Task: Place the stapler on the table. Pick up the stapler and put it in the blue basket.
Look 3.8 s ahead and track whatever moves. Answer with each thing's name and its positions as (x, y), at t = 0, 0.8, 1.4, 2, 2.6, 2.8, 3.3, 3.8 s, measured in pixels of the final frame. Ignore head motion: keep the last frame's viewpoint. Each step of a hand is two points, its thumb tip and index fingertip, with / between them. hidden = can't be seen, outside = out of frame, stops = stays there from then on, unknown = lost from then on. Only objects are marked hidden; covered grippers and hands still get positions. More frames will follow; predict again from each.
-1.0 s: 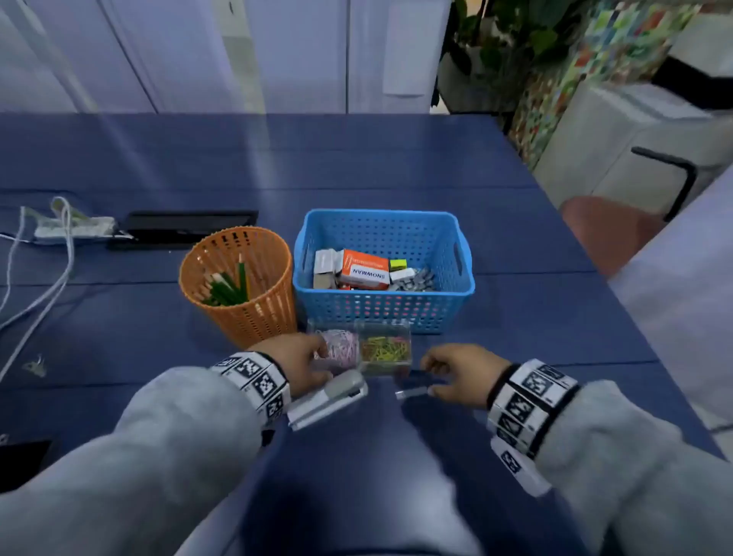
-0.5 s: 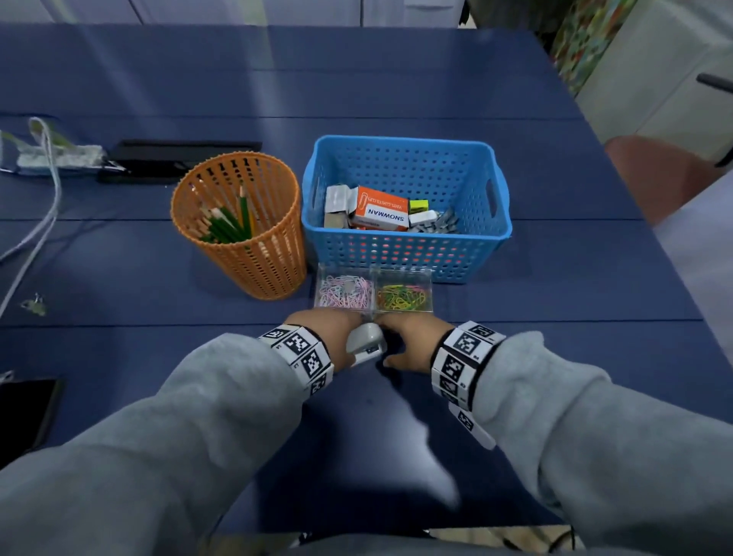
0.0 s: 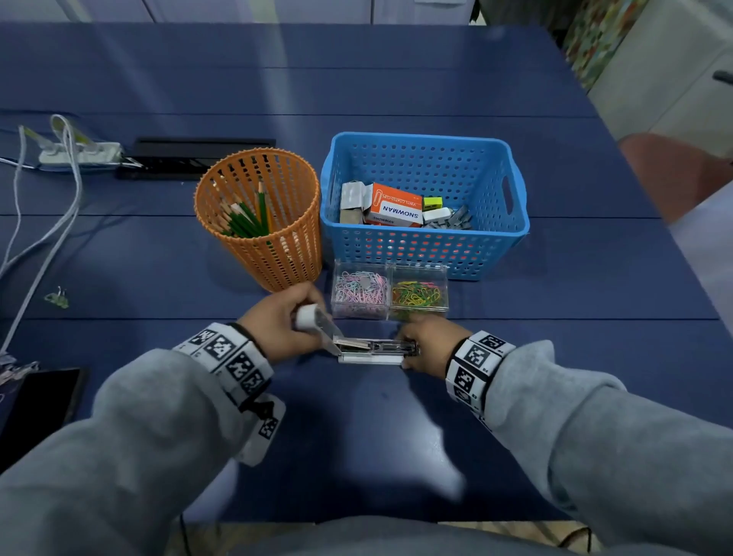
white stapler: (364, 347) (365, 349) (372, 350) (370, 350) (352, 350) (349, 349) (362, 346) (401, 337)
strip of staples: hidden hidden (445, 337) (412, 341) hidden hidden hidden hidden
left hand: (328, 343)/(324, 319) (320, 360)/(324, 342) (332, 361)/(336, 343) (332, 362)/(336, 343) (312, 365)/(315, 341) (287, 361)/(285, 343) (319, 335)/(324, 317) (400, 345)/(401, 325)
right hand: (400, 364)/(394, 336) (410, 363)/(398, 331) (462, 340)/(455, 337) (411, 345)/(408, 339) (383, 349)/(380, 341) (389, 355)/(386, 340) (398, 353)/(398, 340) (404, 357)/(406, 337)

